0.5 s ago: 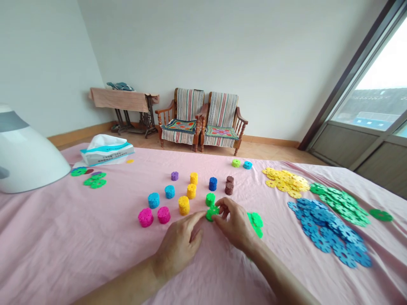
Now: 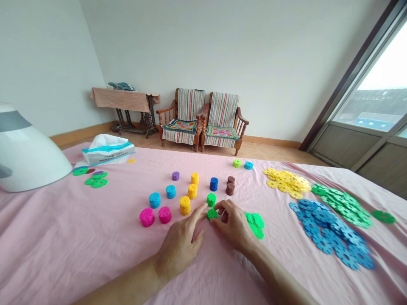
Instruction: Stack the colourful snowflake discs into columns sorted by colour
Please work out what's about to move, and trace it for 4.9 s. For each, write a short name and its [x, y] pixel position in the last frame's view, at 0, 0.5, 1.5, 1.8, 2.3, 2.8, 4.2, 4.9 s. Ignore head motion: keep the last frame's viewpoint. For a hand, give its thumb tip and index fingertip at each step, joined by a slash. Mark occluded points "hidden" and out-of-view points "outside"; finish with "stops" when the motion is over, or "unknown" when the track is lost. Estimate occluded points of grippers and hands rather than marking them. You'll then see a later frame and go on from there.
green snowflake disc: [242, 241] [242, 241] [217, 214] [213, 211] [211, 213] [211, 213] [211, 213] hidden
green snowflake disc: [252, 254] [252, 254] [252, 254] [252, 254] [252, 254] [252, 254] [252, 254] [215, 208]
right hand: [216, 220]/[214, 212] [220, 217]/[219, 211] [221, 221]/[219, 214] [217, 214]/[217, 209] [214, 217]/[215, 212] [231, 203]/[232, 206] [265, 261]/[251, 256] [218, 213]/[216, 207]

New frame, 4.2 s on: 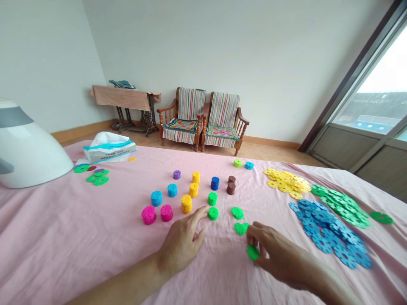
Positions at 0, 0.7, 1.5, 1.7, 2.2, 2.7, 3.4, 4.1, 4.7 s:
green snowflake disc: [253, 252] [217, 207] [213, 212] [213, 212] [213, 212] [213, 212] [213, 212] hidden hidden
green snowflake disc: hidden hidden hidden hidden [232, 219] [230, 222] [224, 226] [214, 209] [213, 211]
right hand: [265, 259]/[252, 254] [219, 212]/[218, 206] [216, 216]/[214, 211] [217, 213]/[216, 208] [242, 218]/[237, 209] [238, 223]/[228, 219] [233, 232]/[223, 228] [217, 214]/[217, 209] [216, 215]/[216, 209]

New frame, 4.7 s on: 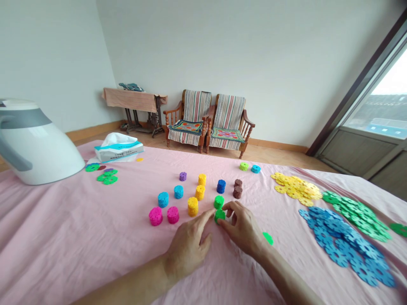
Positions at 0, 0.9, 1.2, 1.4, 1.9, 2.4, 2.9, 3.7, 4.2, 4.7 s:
green snowflake disc: hidden [246, 217] [235, 208] [224, 209] [220, 213] [220, 214] [220, 214] hidden hidden hidden
green snowflake disc: hidden hidden hidden hidden hidden [245, 218] [245, 218] [223, 212] [221, 214] [220, 214]
right hand: [223, 219]/[223, 213] [249, 221]/[246, 216] [237, 213]/[235, 208] [225, 216]/[225, 210] [222, 219]/[223, 214] [245, 211]/[242, 209] [252, 224]/[245, 218] [226, 218]/[225, 211] [223, 220]/[222, 214] [252, 222]/[247, 216]

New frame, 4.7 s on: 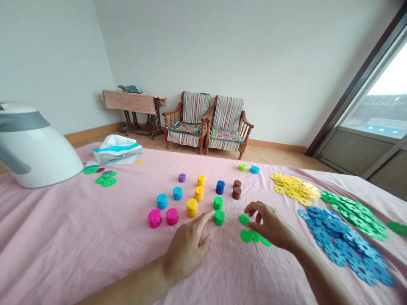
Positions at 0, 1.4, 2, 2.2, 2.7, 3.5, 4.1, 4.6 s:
green snowflake disc: [244, 219] [236, 214] [221, 212] stops
green snowflake disc: [246, 236] [246, 236] hidden hidden hidden [245, 234] [238, 217] [237, 218]
right hand: [251, 223]/[247, 216] [240, 219]/[238, 215] [224, 218]/[225, 214] [224, 218]/[225, 213] [223, 217]/[225, 211] [253, 239]/[244, 234] [243, 216]/[240, 215] [243, 221]/[236, 219]

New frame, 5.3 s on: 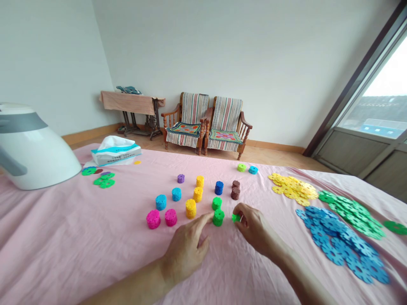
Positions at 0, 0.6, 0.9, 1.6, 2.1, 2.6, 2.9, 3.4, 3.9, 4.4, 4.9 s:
green snowflake disc: [236, 218] [236, 216] [236, 217] [222, 217] [211, 227] [226, 206] [221, 211] stops
green snowflake disc: [253, 235] [253, 235] [253, 235] [253, 235] [253, 235] [253, 235] [253, 235] [253, 235] [253, 235] [249, 235] [217, 232]
left hand: [204, 239]/[218, 214] [204, 239]/[218, 213] [204, 238]/[218, 214] [209, 228]/[211, 227] [211, 221]/[208, 233] [209, 224]/[210, 217] [206, 231]/[214, 209] [205, 234]/[213, 213] [205, 233]/[213, 213] [206, 233]/[213, 216] [216, 231]/[209, 244]
right hand: [241, 223]/[236, 219] [239, 222]/[233, 213] [239, 222]/[232, 213] [225, 216]/[224, 213] [215, 237]/[209, 225] [225, 213]/[227, 205] [221, 216]/[223, 208] [219, 219]/[220, 211] [255, 236]/[247, 230] [259, 236]/[251, 233] [222, 231]/[221, 231]

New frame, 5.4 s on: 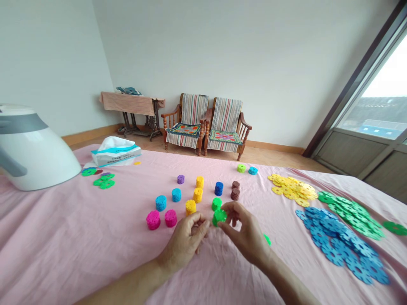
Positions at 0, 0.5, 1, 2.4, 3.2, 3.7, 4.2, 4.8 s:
green snowflake disc: [266, 241] [266, 241] hidden [214, 230] [220, 213] stops
left hand: [211, 221]/[209, 229] [208, 222]/[207, 222] [209, 223]/[208, 223] [214, 225]/[210, 236] [209, 227]/[210, 221] [210, 228]/[212, 216] [210, 232]/[213, 208] [209, 233]/[215, 208]
right hand: [222, 223]/[222, 214] [221, 218]/[222, 212] [232, 211]/[231, 210] [216, 240]/[210, 229] [220, 218]/[221, 211] [228, 206]/[225, 207] [230, 204]/[224, 209] [229, 206]/[223, 212]

